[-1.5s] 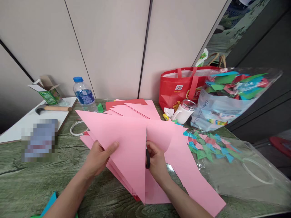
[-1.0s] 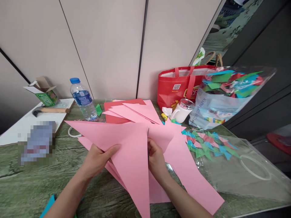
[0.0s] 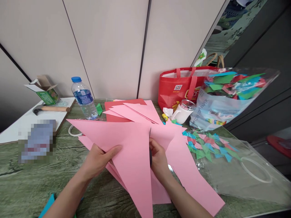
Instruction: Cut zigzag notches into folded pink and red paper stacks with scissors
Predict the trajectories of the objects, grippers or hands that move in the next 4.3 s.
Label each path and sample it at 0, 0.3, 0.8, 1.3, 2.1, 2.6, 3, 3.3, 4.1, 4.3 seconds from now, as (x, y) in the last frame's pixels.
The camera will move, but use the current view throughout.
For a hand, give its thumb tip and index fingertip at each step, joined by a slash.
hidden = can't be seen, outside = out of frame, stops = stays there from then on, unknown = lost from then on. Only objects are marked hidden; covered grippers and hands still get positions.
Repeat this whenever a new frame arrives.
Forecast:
black-handled scissors: (151, 150) (151, 148) (151, 149) (153, 146) (156, 143) (152, 137) (161, 114) (158, 160) (154, 188) (172, 169)
folded pink paper triangle: (127, 148) (127, 148) (128, 148) (129, 150) (117, 136) (132, 123) (136, 112) stops
pink paper strip: (163, 136) (163, 136) (162, 135) (166, 137) (150, 166) (150, 166) (150, 166) (152, 167) (153, 162) (159, 158)
left hand: (121, 146)/(121, 141) (121, 147)/(120, 145) (122, 146)/(121, 142) (122, 148)/(122, 140) (113, 133)/(112, 132) (118, 137)/(116, 130) (126, 164)/(125, 138) (125, 176)/(131, 145) (108, 139)/(101, 127) (106, 141)/(96, 123)
right hand: (141, 152)/(142, 144) (141, 151)/(141, 145) (141, 151)/(142, 147) (143, 150)/(144, 145) (149, 140)/(152, 134) (145, 135)/(147, 131) (155, 115)/(159, 112) (151, 163)/(152, 148) (153, 189)/(149, 188) (169, 166)/(167, 163)

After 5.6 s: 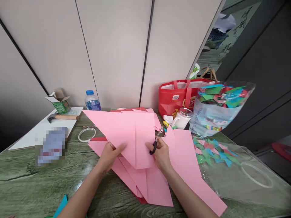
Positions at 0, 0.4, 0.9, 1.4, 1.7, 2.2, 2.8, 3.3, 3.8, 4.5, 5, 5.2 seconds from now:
black-handled scissors: (156, 142) (157, 145) (145, 156) (139, 164) stops
folded pink paper sheet with flap: (127, 132) (129, 127) (111, 119) (113, 121) (108, 122) (121, 129) (124, 131) stops
left hand: (127, 143)/(127, 142) (133, 148)/(131, 150) (123, 140)/(119, 140) (125, 141)/(121, 137) (128, 144)/(123, 142) (130, 146)/(129, 146) (133, 148)/(134, 153) (133, 149)/(134, 155) (134, 148)/(134, 155) (134, 148)/(134, 155) (134, 148)/(134, 154) (134, 148)/(133, 152)
right hand: (148, 143)/(152, 141) (147, 145)/(152, 144) (138, 159)/(138, 153) (133, 172)/(132, 164) (133, 173)/(131, 165) (133, 172)/(131, 164) (134, 172)/(132, 167) (134, 174)/(133, 167) (134, 174)/(132, 167) (134, 173)/(132, 168) (133, 171)/(133, 168) (133, 171)/(134, 169)

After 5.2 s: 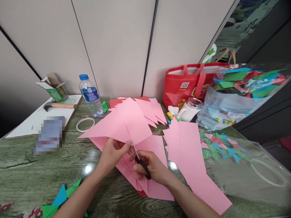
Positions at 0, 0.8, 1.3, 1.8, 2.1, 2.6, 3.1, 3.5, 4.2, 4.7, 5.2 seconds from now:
folded pink paper sheet with flap: (120, 124) (121, 122) (121, 122) (121, 123) (121, 123) (117, 119) (118, 120) (117, 120) (118, 122) (118, 122) (111, 118)
left hand: (133, 142)/(132, 146) (132, 143)/(134, 149) (133, 143)/(134, 150) (133, 144)/(134, 150) (132, 142)/(133, 149) (131, 143)/(131, 150) (133, 146)/(132, 149) (132, 147)/(132, 151) (134, 147)/(134, 152) (134, 148)/(133, 151) (127, 139)/(127, 142)
right hand: (132, 167)/(133, 163) (131, 173)/(133, 161) (131, 172)/(133, 162) (132, 167)/(134, 163) (130, 168)/(134, 162) (130, 171)/(133, 162) (131, 173)/(138, 164) (130, 171)/(136, 164) (130, 171)/(134, 157) (131, 166)/(137, 163) (133, 169)/(132, 165)

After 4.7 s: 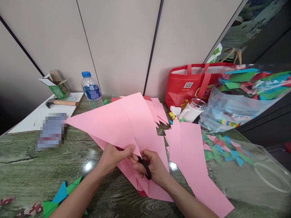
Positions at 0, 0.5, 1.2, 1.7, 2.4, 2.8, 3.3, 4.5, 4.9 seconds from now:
black-handled scissors: (142, 161) (141, 161) (153, 157) (142, 161) (146, 161) (146, 161) (146, 161) (148, 166) (148, 166)
folded pink paper sheet with flap: (120, 121) (113, 116) (106, 115) (114, 115) (120, 120) stops
left hand: (135, 147)/(135, 151) (129, 138)/(129, 141) (128, 136)/(125, 140) (129, 139)/(126, 136) (136, 146)/(133, 148) (135, 145)/(131, 142) (135, 145)/(131, 143) (131, 142)/(127, 137) (132, 142)/(128, 140)
right hand: (132, 166)/(138, 162) (134, 168)/(133, 164) (150, 163)/(137, 153) (136, 170)/(132, 146) (135, 170)/(135, 161) (134, 170)/(136, 162) (132, 166)/(135, 162) (134, 163)/(133, 153) (134, 162)/(134, 156)

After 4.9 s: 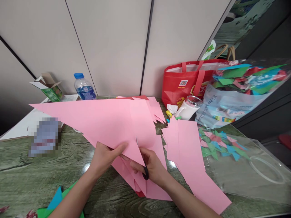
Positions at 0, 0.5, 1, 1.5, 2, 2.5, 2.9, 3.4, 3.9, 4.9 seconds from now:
black-handled scissors: (145, 167) (145, 167) (145, 167) (147, 170) (147, 171) (147, 171) (147, 172) (144, 152) (145, 155) (147, 154)
folded pink paper sheet with flap: (114, 122) (114, 122) (119, 124) (113, 124) (114, 124) (115, 124) (116, 124) (116, 125) (120, 127) (122, 129)
left hand: (127, 143)/(124, 141) (127, 145)/(125, 147) (113, 130)/(116, 139) (122, 139)/(121, 140) (123, 140)/(122, 139) (121, 140)/(121, 137) (123, 141)/(122, 137) (123, 140)/(121, 135) (125, 143)/(125, 139) (126, 144)/(127, 141)
right hand: (129, 164)/(130, 158) (129, 164)/(131, 160) (130, 163)/(134, 161) (132, 163)/(133, 157) (134, 164)/(133, 157) (134, 164)/(133, 157) (132, 167)/(133, 155) (133, 163)/(133, 158) (133, 162)/(133, 150) (133, 161)/(133, 151)

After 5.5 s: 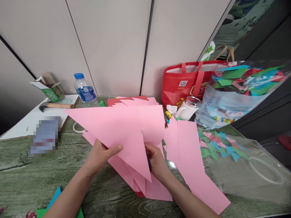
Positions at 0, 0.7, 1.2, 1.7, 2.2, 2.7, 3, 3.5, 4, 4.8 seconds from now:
black-handled scissors: (147, 155) (148, 153) (148, 151) (148, 152) (149, 152) (150, 152) (150, 152) (151, 153) (152, 153) (153, 148)
folded pink paper sheet with flap: (125, 130) (126, 134) (127, 135) (126, 135) (127, 134) (129, 139) (129, 139) (129, 139) (130, 137) (133, 141)
left hand: (122, 143)/(119, 128) (120, 138)/(119, 135) (120, 139)/(119, 136) (121, 139)/(119, 135) (121, 139)/(120, 135) (124, 142)/(122, 130) (125, 141)/(123, 132) (124, 142)/(123, 132) (113, 133)/(117, 137) (123, 140)/(122, 140)
right hand: (135, 158)/(133, 150) (135, 158)/(134, 147) (136, 158)/(136, 146) (136, 158)/(139, 150) (136, 155)/(136, 149) (138, 154)/(138, 143) (138, 153)/(140, 146) (139, 154)/(140, 148) (142, 153)/(140, 146) (142, 153)/(142, 142)

